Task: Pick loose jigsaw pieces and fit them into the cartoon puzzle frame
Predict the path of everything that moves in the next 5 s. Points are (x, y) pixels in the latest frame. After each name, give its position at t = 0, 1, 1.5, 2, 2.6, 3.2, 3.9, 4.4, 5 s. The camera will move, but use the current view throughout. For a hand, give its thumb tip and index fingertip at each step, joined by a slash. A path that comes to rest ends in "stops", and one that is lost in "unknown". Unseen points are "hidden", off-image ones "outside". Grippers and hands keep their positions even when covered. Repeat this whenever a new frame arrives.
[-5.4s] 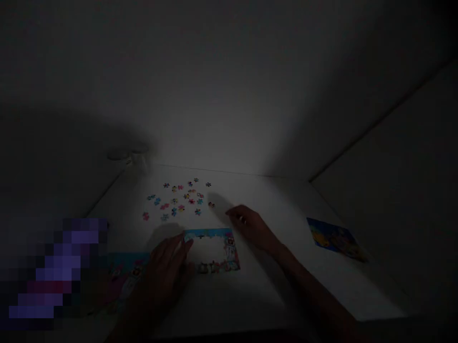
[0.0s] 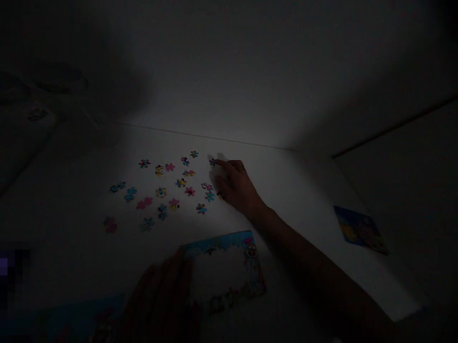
dark multicolored jigsaw piece: (213, 161) (214, 169) (213, 170) (214, 171) (211, 172) (213, 171) stops
right hand: (217, 177)/(214, 162) (223, 176)/(217, 170) (223, 178)/(216, 174) (218, 182)/(214, 179) (215, 179)/(205, 178) (207, 197)/(200, 192) (171, 212)/(173, 205) (171, 211)/(175, 204) (176, 215)/(181, 210)

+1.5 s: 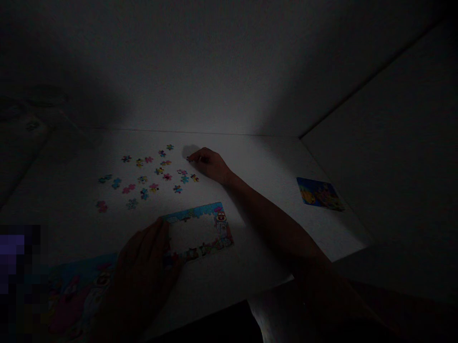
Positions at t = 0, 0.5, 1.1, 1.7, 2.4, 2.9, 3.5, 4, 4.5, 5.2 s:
right hand: (197, 165)/(190, 162) (192, 168)/(189, 166) (189, 166)/(180, 166) (181, 179)/(176, 176) (152, 193)/(154, 189) (152, 193)/(156, 188) (155, 194)/(161, 191) (186, 167)/(182, 169) (185, 169)/(182, 170) (179, 172)/(177, 174)

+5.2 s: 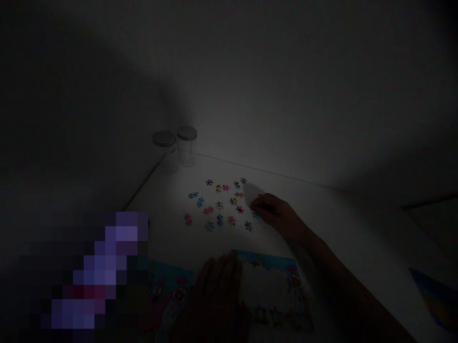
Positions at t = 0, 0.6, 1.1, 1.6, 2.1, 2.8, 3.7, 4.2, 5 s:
pink jigsaw piece: (188, 219) (232, 252) (289, 295) (298, 313) (296, 310) (300, 306) (293, 308) (292, 312) (303, 305)
left hand: (243, 308)/(243, 266) (242, 307)/(241, 271) (245, 316)/(253, 291) outside/(306, 338) outside/(303, 334) outside/(306, 331) outside/(302, 334) stops
right hand: (256, 209)/(251, 209) (189, 224)/(186, 219) (289, 287)/(283, 282) (300, 310)/(293, 307) (300, 306)/(295, 307) (303, 310)/(302, 310) (305, 315)/(302, 317) (303, 313)/(300, 314) (312, 308)/(312, 310)

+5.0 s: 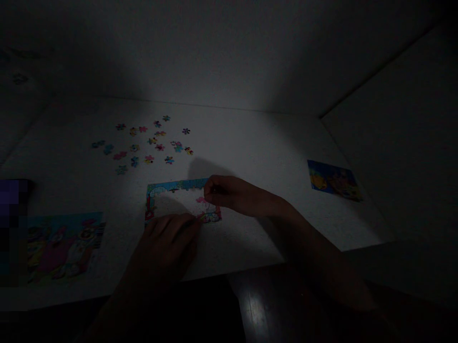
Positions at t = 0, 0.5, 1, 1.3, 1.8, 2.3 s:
pink jigsaw piece: (201, 201) (204, 190) (205, 187) (206, 183) (208, 186) (211, 175)
right hand: (206, 200)/(207, 201) (207, 190)/(197, 190) (207, 191)/(204, 188) (209, 187)/(207, 183) (209, 186)/(210, 182) (211, 173)/(215, 172)

